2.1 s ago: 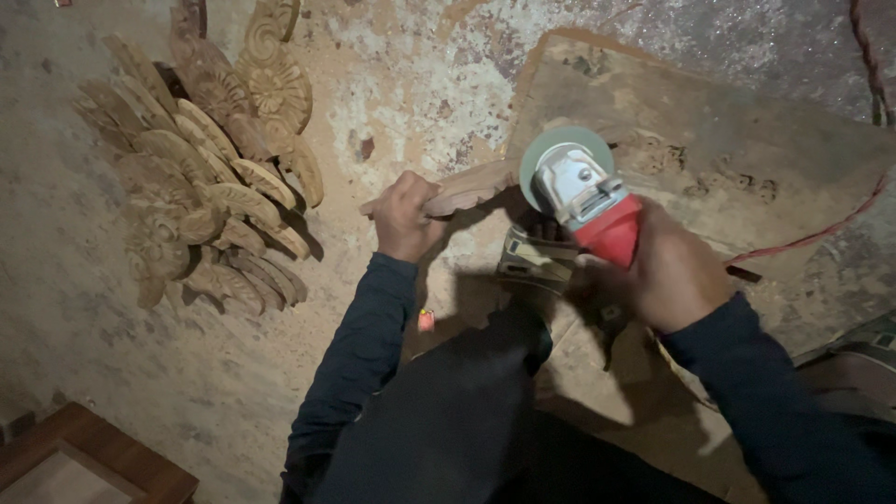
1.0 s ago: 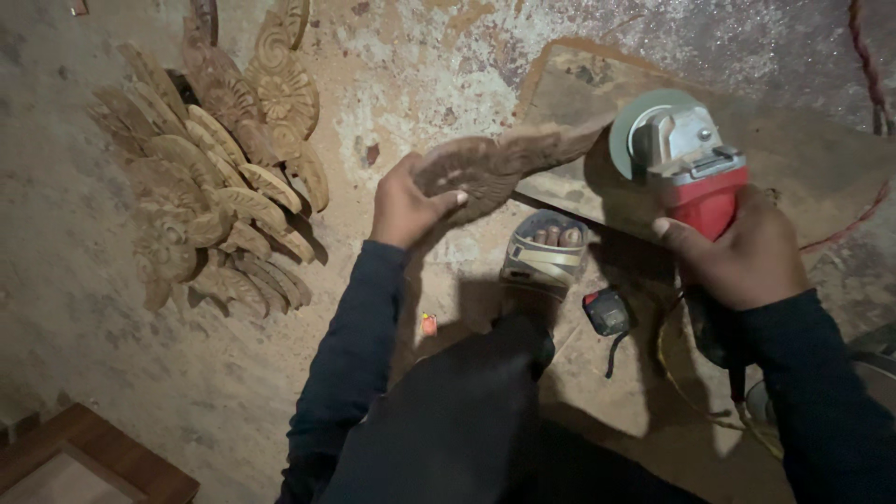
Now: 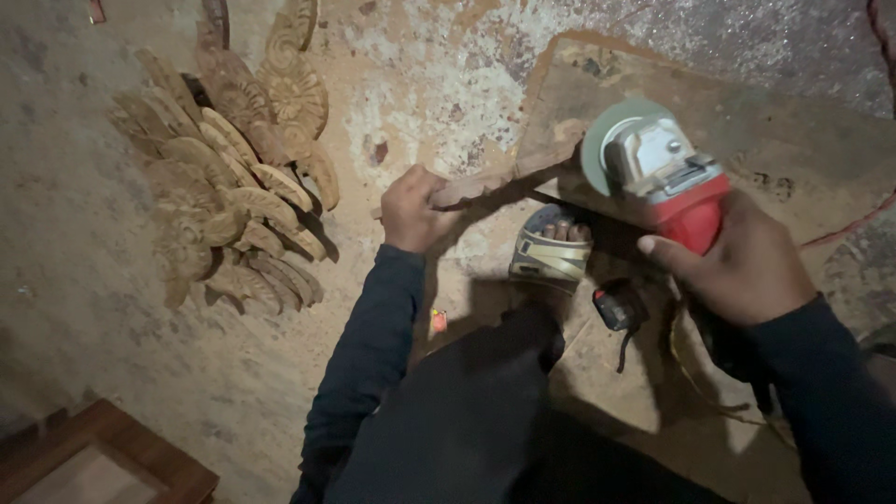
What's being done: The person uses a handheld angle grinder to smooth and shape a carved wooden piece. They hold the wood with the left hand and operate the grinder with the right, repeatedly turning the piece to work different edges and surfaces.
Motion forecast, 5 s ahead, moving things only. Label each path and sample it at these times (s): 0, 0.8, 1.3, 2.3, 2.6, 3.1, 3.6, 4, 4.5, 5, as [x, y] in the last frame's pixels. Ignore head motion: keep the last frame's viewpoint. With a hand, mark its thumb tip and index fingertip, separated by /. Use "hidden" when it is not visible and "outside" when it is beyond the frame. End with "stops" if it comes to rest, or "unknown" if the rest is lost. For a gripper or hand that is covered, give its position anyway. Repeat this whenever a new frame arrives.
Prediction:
red angle grinder: [683, 207] [624, 225] [647, 211] [629, 216] [642, 210] [671, 206] [621, 223] [627, 217] [640, 209] [648, 210]
right hand: [650, 246]/[699, 198] [605, 263]/[640, 220] [628, 250]/[670, 217] [606, 250]/[647, 218] [618, 246]/[664, 216] [643, 240]/[697, 194] [607, 259]/[631, 224] [605, 257]/[644, 230] [617, 250]/[653, 218] [624, 249]/[672, 213]

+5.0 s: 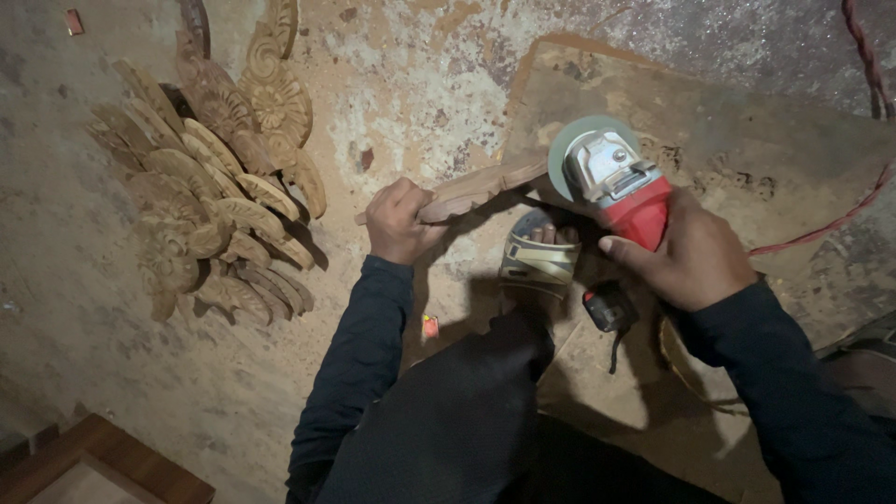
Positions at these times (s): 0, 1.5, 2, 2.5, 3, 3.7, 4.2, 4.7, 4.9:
red angle grinder: [634, 209] [635, 209] [652, 205] [612, 215] [640, 208] [610, 227] [635, 210] [709, 189] [722, 184]
left hand: [450, 205]/[429, 203] [447, 208]/[429, 204] [447, 210]/[432, 203] [450, 212]/[432, 202] [451, 212]/[432, 204] [458, 211]/[434, 208] [462, 211]/[434, 207] [453, 196]/[444, 176] [451, 194]/[445, 175]
right hand: [612, 249]/[659, 212] [614, 249]/[658, 215] [624, 241]/[666, 182] [591, 254]/[622, 217] [616, 243]/[658, 208] [592, 268]/[634, 205] [609, 243]/[640, 203] [675, 219]/[709, 195] [684, 212]/[723, 191]

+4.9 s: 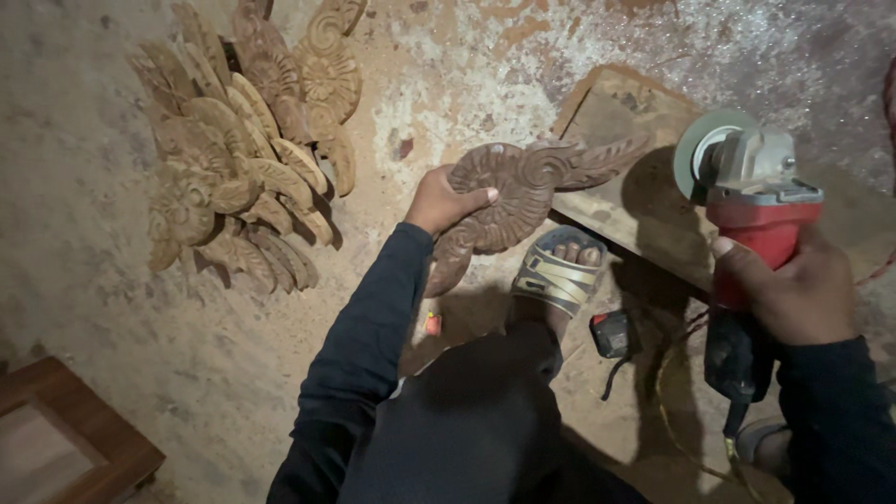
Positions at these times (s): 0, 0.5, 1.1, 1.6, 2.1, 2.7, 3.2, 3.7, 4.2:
red angle grinder: [760, 227] [761, 229] [781, 233] [813, 222] [824, 221] [847, 219] [834, 213] [824, 233] [782, 232]
dark carved wooden piece: [498, 195] [499, 195] [517, 184] [603, 131] [588, 125] [519, 160] [517, 159] [536, 148] [523, 164]
left hand: [492, 196]/[488, 178] [492, 196]/[487, 179] [496, 165]/[497, 154] [560, 125]/[563, 128] [556, 124]/[555, 117] [533, 212]/[545, 218] [481, 194]/[506, 155] [509, 171]/[506, 152] [531, 168]/[517, 153]
right hand: [722, 247]/[758, 235] [724, 250]/[753, 229] [744, 245]/[764, 229] [785, 241]/[796, 221] [793, 242]/[811, 211] [817, 240]/[841, 213] [806, 235]/[824, 210] [794, 249]/[812, 233] [740, 255]/[779, 234]

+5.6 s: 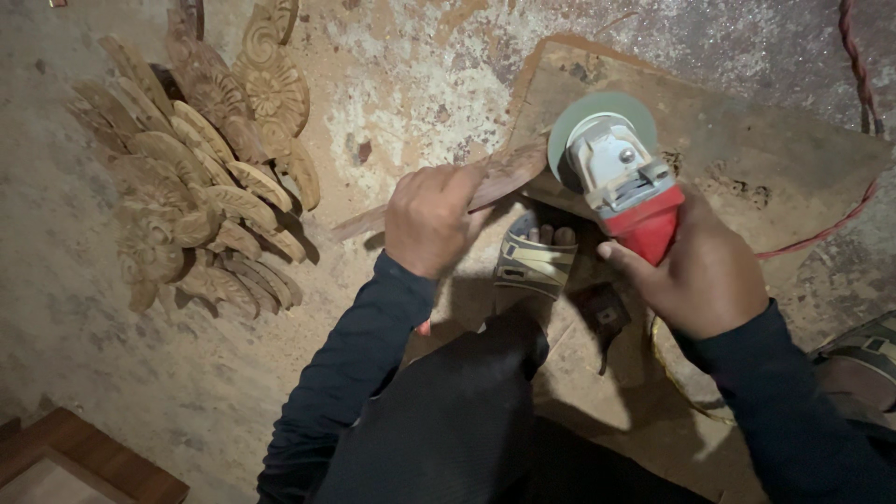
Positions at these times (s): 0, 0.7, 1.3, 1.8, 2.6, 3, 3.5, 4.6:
red angle grinder: [641, 218] [691, 191] [605, 224] [618, 219] [643, 209] [604, 220] [635, 208] [608, 220]
left hand: [513, 198]/[480, 176] [466, 192]/[449, 180] [462, 201]/[444, 183] [464, 199]/[445, 184] [466, 198]/[447, 184] [464, 197]/[446, 183] [458, 202]/[443, 185] [473, 198]/[454, 179]
right hand: [609, 254]/[670, 188] [660, 222]/[692, 192] [584, 260]/[622, 200] [594, 253]/[638, 202] [614, 245]/[657, 211] [589, 262]/[624, 210] [610, 243]/[644, 204] [594, 267]/[634, 201]

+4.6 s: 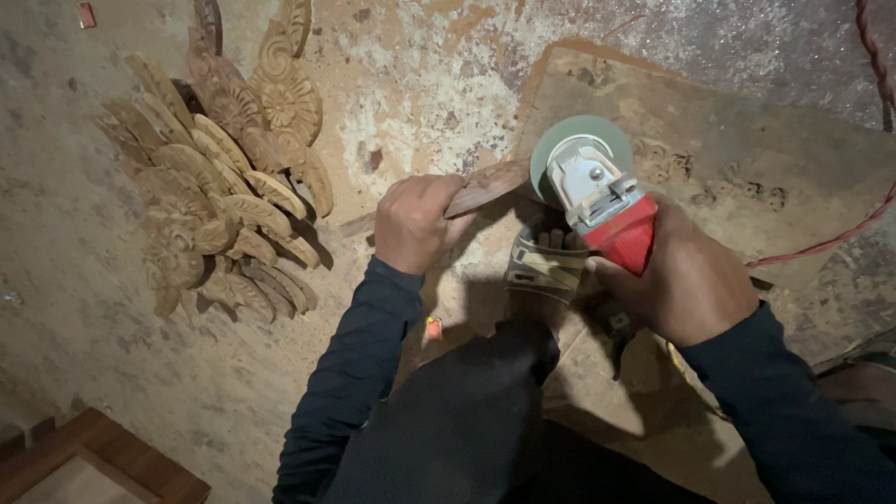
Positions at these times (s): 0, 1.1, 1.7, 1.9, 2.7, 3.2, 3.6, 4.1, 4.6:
red angle grinder: [619, 225] [669, 203] [773, 169] [793, 166] [814, 179] [803, 193] [778, 218] [727, 250] [685, 264]
dark carved wooden piece: [473, 192] [479, 184] [518, 167] [523, 173] [514, 178] [425, 95] [442, 135] [516, 217] [502, 225]
left hand: [482, 202]/[462, 184] [467, 203]/[451, 184] [526, 239]/[531, 202] [533, 166]/[514, 124] [501, 128]/[495, 135] [396, 125]/[404, 150] [413, 158]/[386, 134] [489, 248]/[475, 230] [476, 252]/[463, 231]
right hand: [604, 273]/[646, 205] [639, 237]/[685, 203] [727, 199]/[759, 165] [746, 194]/[786, 160] [768, 204]/[789, 171] [754, 225]/[783, 194] [725, 251]/[764, 213] [682, 292]/[758, 233] [647, 310]/[722, 248]

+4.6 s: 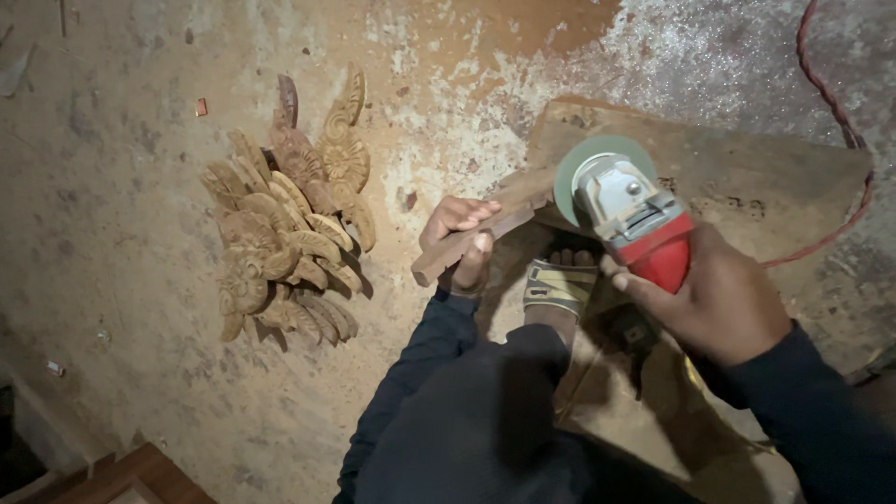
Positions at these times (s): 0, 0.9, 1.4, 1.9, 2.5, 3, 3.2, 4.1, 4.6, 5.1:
red angle grinder: [651, 245] [644, 250] [630, 257] [652, 250] [699, 227] [638, 238] [635, 237] [598, 244] [631, 235] [655, 227]
dark carved wooden piece: [501, 217] [506, 222] [506, 220] [500, 214] [457, 198] [469, 203] [470, 204] stops
left hand: [481, 236]/[472, 224] [489, 243]/[478, 230] [486, 241]/[477, 228] [476, 238]/[468, 225] [416, 212]/[416, 206] [433, 212]/[434, 215] [438, 213]/[438, 214] [445, 217]/[443, 216] [443, 217]/[441, 216] [434, 221]/[435, 221]
right hand: [624, 284]/[680, 232] [615, 288]/[674, 228] [605, 295]/[656, 238] [630, 288]/[658, 250] [674, 253]/[691, 222] [608, 277]/[648, 221] [602, 276]/[652, 221] [576, 281]/[624, 217] [604, 271]/[637, 227] [631, 257]/[651, 231]

